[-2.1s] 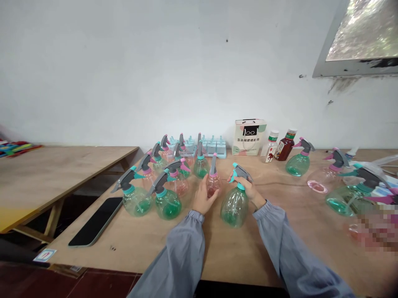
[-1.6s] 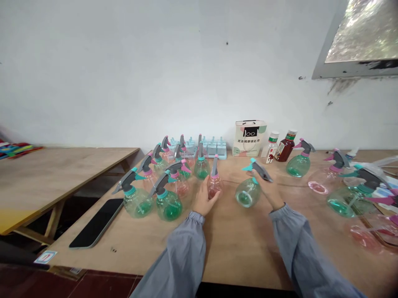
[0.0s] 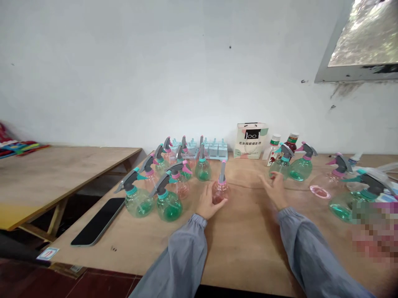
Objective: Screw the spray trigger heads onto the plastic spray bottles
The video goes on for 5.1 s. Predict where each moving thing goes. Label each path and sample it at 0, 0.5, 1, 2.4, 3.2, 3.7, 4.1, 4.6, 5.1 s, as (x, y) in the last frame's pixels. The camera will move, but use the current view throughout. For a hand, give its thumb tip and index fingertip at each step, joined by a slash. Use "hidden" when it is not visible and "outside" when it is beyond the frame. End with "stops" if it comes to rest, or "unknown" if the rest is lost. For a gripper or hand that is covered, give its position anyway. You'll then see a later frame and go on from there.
pink spray bottle with pink and grey trigger: (220, 189) (236, 199) (244, 205) (239, 215) (265, 198) (300, 187) stops
green spray bottle with teal and grey trigger: (203, 168) (203, 168) (207, 173) (211, 185) (211, 186) (211, 185) (212, 185) (228, 193) (238, 197)
left hand: (225, 198)/(215, 181) (214, 184)/(213, 175) (214, 180)/(214, 171) (217, 191)/(218, 182) (217, 191)/(218, 181) (218, 191)/(218, 181) (218, 192)/(218, 182) (233, 203)/(235, 191) (215, 180)/(216, 172)
right hand: (261, 176)/(270, 171) (227, 182)/(232, 169) (240, 180)/(235, 178) (242, 180)/(237, 186) (272, 176)/(270, 174) (299, 167)/(304, 169) (298, 163)/(311, 161) (233, 186)/(240, 169) (233, 182)/(231, 176)

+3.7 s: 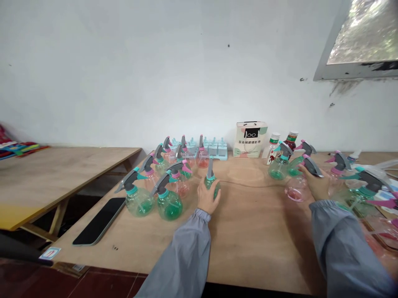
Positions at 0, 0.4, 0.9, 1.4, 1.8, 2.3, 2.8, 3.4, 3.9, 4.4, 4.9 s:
green spray bottle with teal and grey trigger: (211, 184) (211, 184) (227, 192) (237, 196) (237, 198) (237, 207) (233, 212) (232, 208) (250, 209) (322, 210) (321, 202)
pink spray bottle with pink and grey trigger: (202, 156) (202, 156) (202, 156) (202, 156) (202, 152) (207, 168) (206, 187) (205, 188) (206, 189) (207, 189) (209, 187)
left hand: (217, 190)/(217, 180) (217, 190)/(218, 180) (232, 202)/(234, 190) (215, 179)/(215, 171) (210, 156)/(207, 149) (214, 174)/(214, 165) (213, 192)/(214, 182) stops
right hand: (297, 165)/(302, 167) (297, 161)/(309, 159) (232, 185)/(239, 167) (232, 181)/(230, 175) (235, 177)/(230, 169) (240, 184)/(235, 181) (234, 188)/(229, 185) (237, 188)/(232, 184) (256, 183)/(252, 180) (329, 184)/(336, 185) (347, 193)/(385, 194)

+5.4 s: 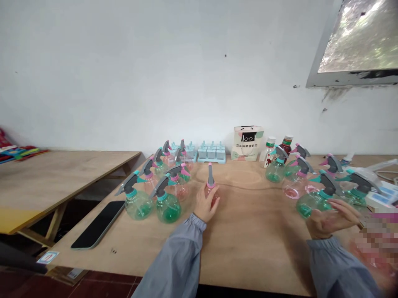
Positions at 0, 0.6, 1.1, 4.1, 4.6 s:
pink spray bottle with pink and grey trigger: (211, 191) (232, 204) (239, 211) (337, 234) (337, 234)
green spray bottle with teal and grey trigger: (167, 205) (167, 205) (170, 205) (207, 197) (216, 201)
left hand: (217, 198)/(218, 187) (226, 217)/(223, 199) (177, 200)/(162, 195) (208, 198)/(201, 187) (219, 209)/(207, 187)
right hand: (311, 208)/(327, 204) (231, 183)/(232, 176) (240, 181)/(236, 182) unknown

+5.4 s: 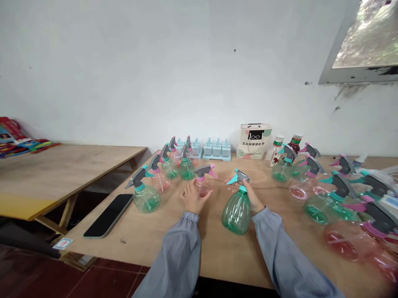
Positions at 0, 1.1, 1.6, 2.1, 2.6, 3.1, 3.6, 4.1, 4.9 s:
green spray bottle with teal and grey trigger: (237, 209) (231, 210) (246, 189) (261, 168) stops
pink spray bottle with pink and grey trigger: (201, 185) (202, 185) (203, 185) (203, 186) (205, 186) (227, 199) (238, 205) (234, 206) (234, 210)
green spray bottle with teal and grey trigger: (187, 167) (187, 167) (187, 167) (187, 167) (187, 167) (187, 167) (186, 165) (205, 183) (205, 183)
left hand: (208, 190)/(195, 179) (209, 191)/(196, 179) (209, 191)/(196, 179) (209, 191)/(197, 179) (212, 192)/(198, 180) (230, 207)/(218, 186) (194, 167)/(179, 160) (209, 189)/(197, 177) (209, 189)/(197, 177)
right hand: (241, 178)/(231, 182) (238, 180)/(227, 181) (249, 171)/(245, 171) (260, 154)/(262, 153) (254, 168)/(268, 159) (219, 183)/(237, 170) (240, 180)/(240, 179) (236, 182)/(236, 185) (233, 187)/(234, 187)

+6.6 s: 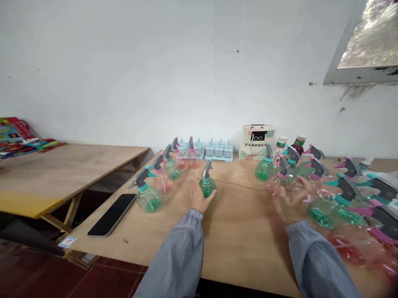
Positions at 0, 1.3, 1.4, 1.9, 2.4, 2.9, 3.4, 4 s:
green spray bottle with teal and grey trigger: (207, 185) (234, 196) (235, 198) (237, 204) (235, 203) (232, 204) (232, 205) (282, 204)
pink spray bottle with pink and grey trigger: (192, 158) (196, 160) (200, 165) (207, 190) stops
left hand: (213, 191)/(201, 179) (202, 160)/(201, 155) (205, 168)/(205, 162) (214, 194)/(214, 185) stops
right hand: (275, 185)/(295, 175) (233, 178)/(229, 170) (236, 176)/(229, 170) (239, 171)/(227, 176) (245, 169)/(233, 175) (239, 171)/(227, 176) (239, 172)/(229, 179) (287, 187)/(287, 183)

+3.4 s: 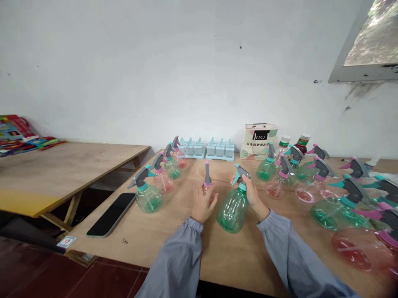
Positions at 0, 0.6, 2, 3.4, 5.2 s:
green spray bottle with teal and grey trigger: (234, 207) (285, 206) (295, 206) stops
pink spray bottle with pink and grey trigger: (208, 190) (208, 190) (228, 205) (241, 222) (321, 239)
pale green spray bottle with teal and grey trigger: (149, 196) (149, 196) (149, 196) hidden (203, 198)
left hand: (215, 194)/(215, 184) (215, 195)/(215, 185) (180, 189)/(179, 187) unknown
right hand: (242, 172)/(231, 180) (291, 189)/(290, 184) (231, 179)/(226, 171) (244, 183)/(234, 186) unknown

